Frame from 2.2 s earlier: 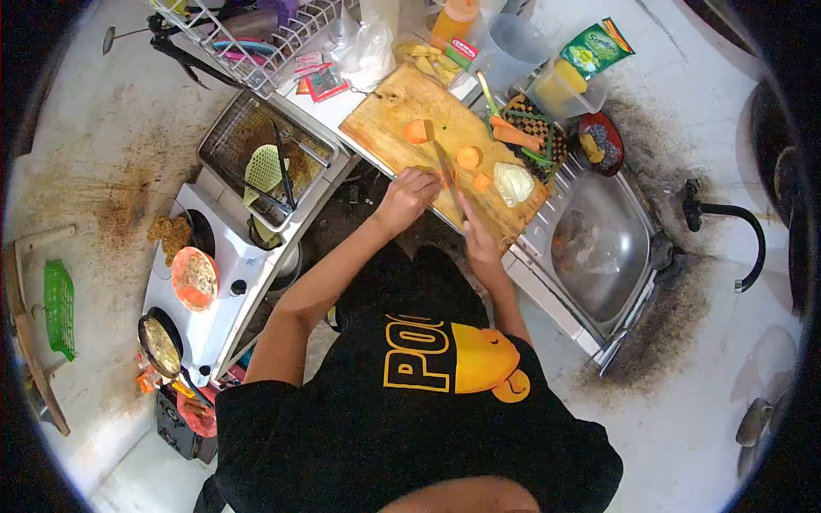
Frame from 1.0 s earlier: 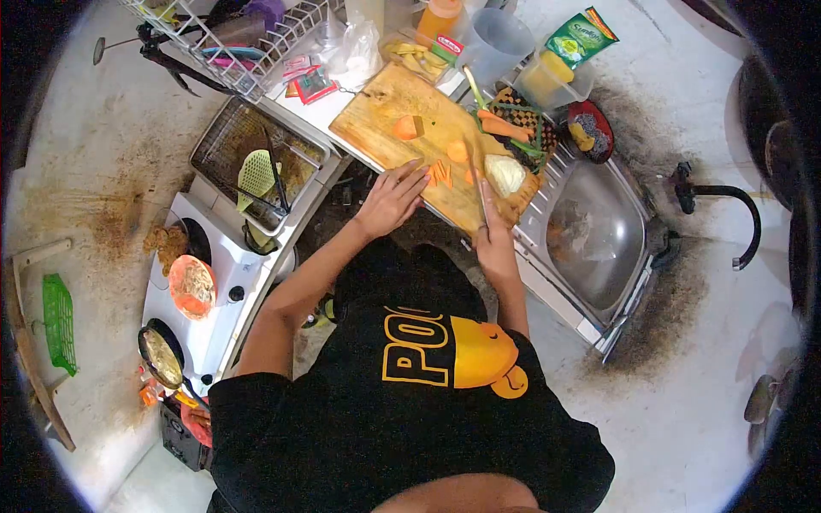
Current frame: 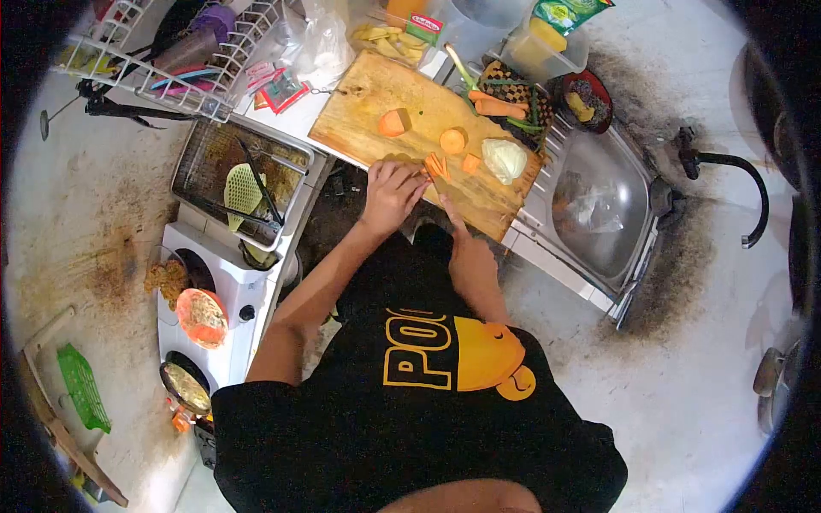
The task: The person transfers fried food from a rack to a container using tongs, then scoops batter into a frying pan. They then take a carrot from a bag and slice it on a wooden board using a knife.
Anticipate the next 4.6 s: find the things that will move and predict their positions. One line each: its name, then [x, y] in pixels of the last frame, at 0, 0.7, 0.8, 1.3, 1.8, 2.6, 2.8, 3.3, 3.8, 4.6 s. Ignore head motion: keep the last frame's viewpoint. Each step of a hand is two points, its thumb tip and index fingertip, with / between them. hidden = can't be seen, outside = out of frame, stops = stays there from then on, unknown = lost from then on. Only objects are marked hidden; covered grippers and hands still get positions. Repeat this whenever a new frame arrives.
kitchen knife: [440, 195] [439, 195] [438, 195] [443, 205] [439, 197] [486, 203] [515, 202] [523, 233] [532, 196] [467, 212]
small flat carrot piece: [471, 163] [471, 163] [471, 163] [471, 163] [471, 163] [471, 163] [471, 163] [471, 163] [471, 163] [418, 166]
bunch of thin carrot strips: [435, 167] [436, 166] [435, 166] [435, 169] [436, 167] [438, 170] [445, 164] [446, 153] stops
left hand: [424, 186]/[424, 178] [419, 185]/[421, 175] [416, 186]/[420, 176] [423, 186]/[421, 179] [419, 183]/[422, 176] [434, 184]/[431, 164] [447, 180]/[445, 154] [453, 167]/[449, 139] [473, 177]/[473, 155] [422, 177]/[421, 165]
right hand: [459, 243]/[450, 200] [467, 251]/[456, 210] [465, 250]/[453, 208] [469, 263]/[462, 222] [462, 246]/[454, 207] [488, 243]/[500, 205] [506, 248]/[524, 211] [521, 259]/[528, 225] [545, 243]/[549, 214] [498, 245]/[484, 223]

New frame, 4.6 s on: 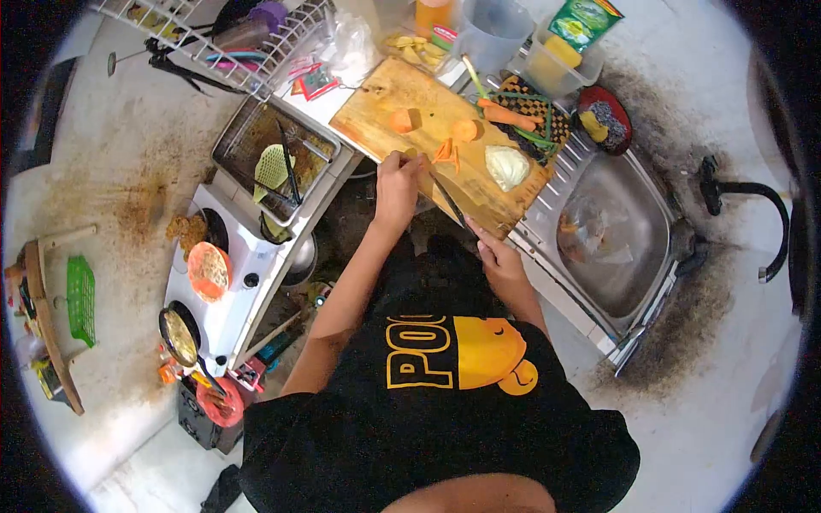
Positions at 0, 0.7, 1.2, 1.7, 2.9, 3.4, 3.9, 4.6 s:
kitchen knife: [453, 205] [443, 191] [433, 183] [437, 190] [434, 190] [430, 184] stops
right hand: [480, 244]/[470, 219] [468, 229]/[456, 201] [456, 232]/[446, 190] [464, 244]/[452, 205] [458, 235]/[448, 199] [454, 227]/[440, 191] [448, 228]/[437, 188] [452, 235]/[438, 199]

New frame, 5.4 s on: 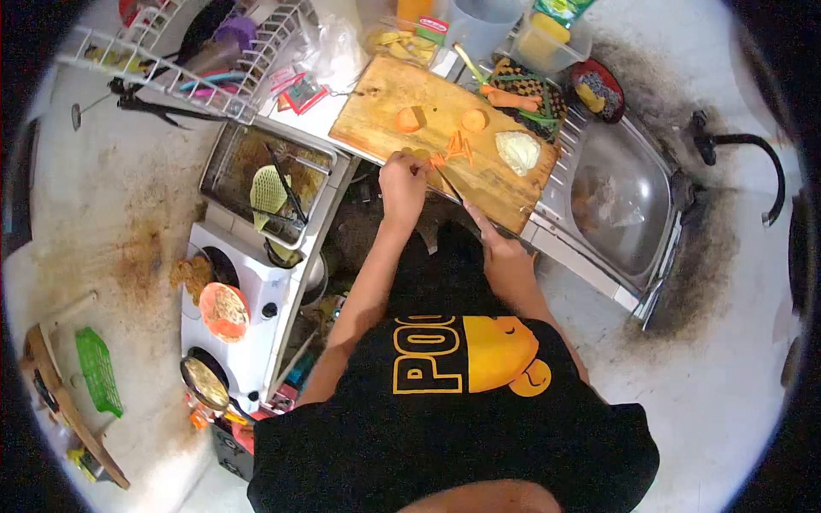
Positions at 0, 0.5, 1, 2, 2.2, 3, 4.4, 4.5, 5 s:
kitchen knife: [455, 192] [458, 201] [506, 198] [490, 188] [488, 194] [449, 161] [433, 140] [431, 135] [431, 125]
thick carrot chunk: [408, 119] [408, 119] [408, 119] [406, 121] [415, 132] [420, 152] [418, 162] stops
left hand: [424, 167]/[421, 166] [425, 168]/[422, 164] [452, 163]/[452, 144] [416, 134]/[402, 108] [427, 144]/[417, 123] [430, 146]/[421, 139] [423, 154]/[414, 146] stops
right hand: [487, 243]/[473, 205] [483, 248]/[475, 212] [506, 235]/[507, 201] [506, 233]/[513, 197] [495, 228]/[493, 197] [461, 193]/[459, 168] [452, 185]/[449, 153] [450, 179]/[445, 147] [448, 160]/[441, 138]

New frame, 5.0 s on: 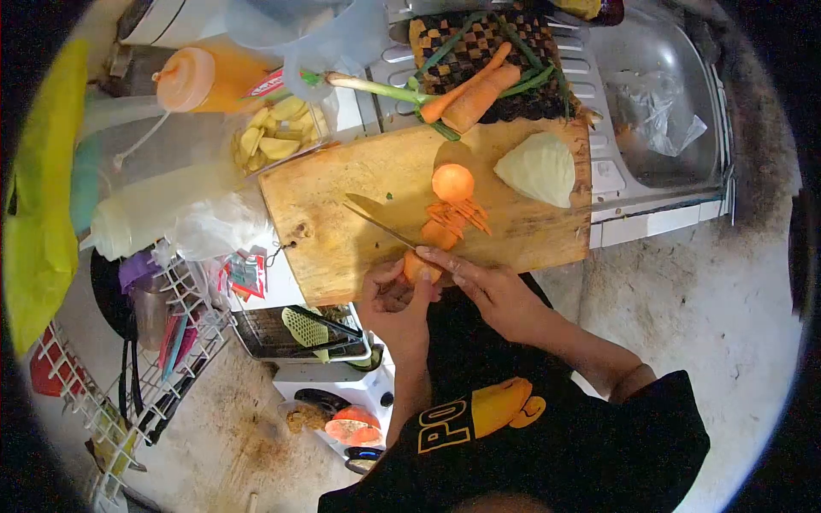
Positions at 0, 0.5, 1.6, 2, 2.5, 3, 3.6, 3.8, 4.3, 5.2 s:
kitchen knife: [400, 239] [414, 264] [399, 237] [401, 261] [409, 264] [397, 254] [394, 250] [394, 252] [421, 256] [424, 256]
left hand: [423, 270]/[402, 266] [422, 270]/[409, 267] [418, 267]/[403, 264] [418, 270]/[401, 266] [412, 269]/[399, 267] [414, 269]/[399, 268] [419, 271]/[410, 273] [415, 270]/[405, 271] [430, 182]/[414, 142] [398, 181]/[390, 154]
right hand: [458, 276]/[427, 248] [480, 313]/[452, 281] [455, 277]/[428, 245] [468, 309]/[438, 273] [471, 313]/[443, 279] [455, 309]/[427, 272] [447, 298]/[423, 266] [445, 291]/[422, 262] [449, 292]/[437, 249] [444, 275]/[427, 237]

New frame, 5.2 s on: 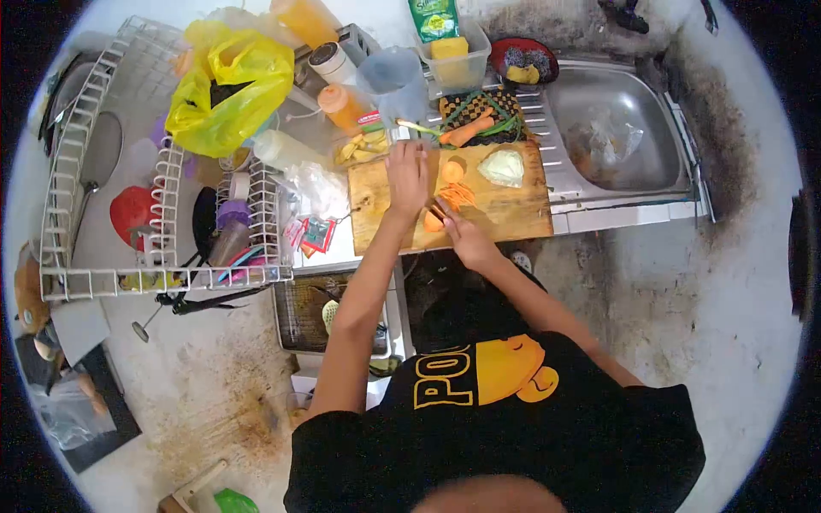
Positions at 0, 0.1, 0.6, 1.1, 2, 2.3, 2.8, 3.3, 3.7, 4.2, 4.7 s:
kitchen knife: [434, 205] [435, 207] [433, 208] [436, 200] [485, 225] [479, 241] [480, 225] [475, 227] [463, 217] [445, 215] [441, 210]
thick carrot chunk: [434, 221] [434, 221] [431, 223] [414, 221] [400, 219] stops
stack of carrot slices: hidden hidden hidden hidden [433, 216] [438, 234] [452, 220] stops
left hand: [422, 158]/[420, 147] [418, 170]/[411, 160] [442, 227]/[427, 212] [423, 226]/[406, 213] [436, 230]/[420, 213] [445, 247]/[440, 235] [452, 241]/[451, 234] stops
right hand: [445, 221]/[437, 197] [443, 221]/[440, 195] [454, 228]/[443, 194] [454, 213]/[447, 183] [514, 264]/[497, 223] [510, 270]/[490, 242] [512, 248]/[492, 224] [507, 255]/[485, 232] [493, 242]/[475, 217] [475, 240]/[451, 214] [477, 240]/[452, 214]

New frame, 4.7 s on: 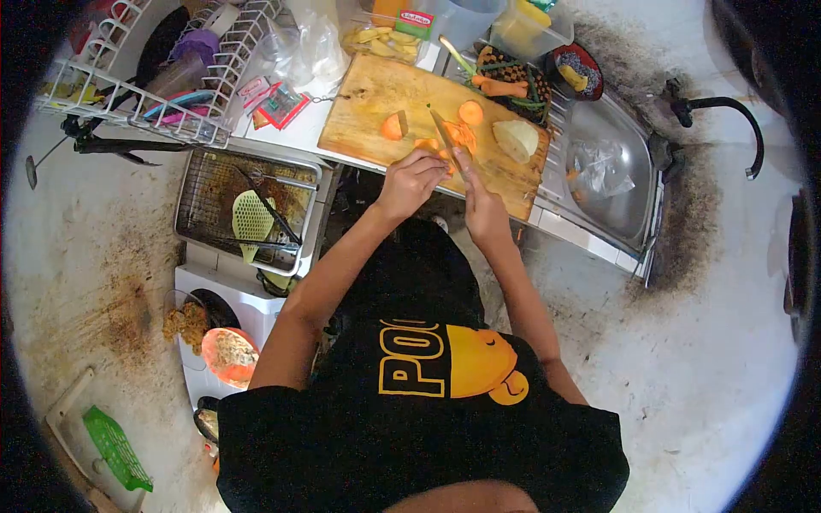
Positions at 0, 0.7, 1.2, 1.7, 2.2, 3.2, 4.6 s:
kitchen knife: [449, 142] [440, 141] [445, 144] [443, 141] [435, 143] [437, 143] [427, 134]
left hand: [444, 176]/[446, 172] [438, 175]/[442, 172] [434, 176]/[440, 174] [430, 174]/[439, 174] [428, 175]/[436, 174] [428, 172]/[436, 168] [426, 169]/[431, 165]
right hand: [469, 191]/[461, 153] [462, 185]/[453, 147] [459, 181]/[456, 143] [458, 187]/[450, 147] [449, 190]/[446, 147] [451, 174]/[447, 135] [447, 182]/[440, 143]

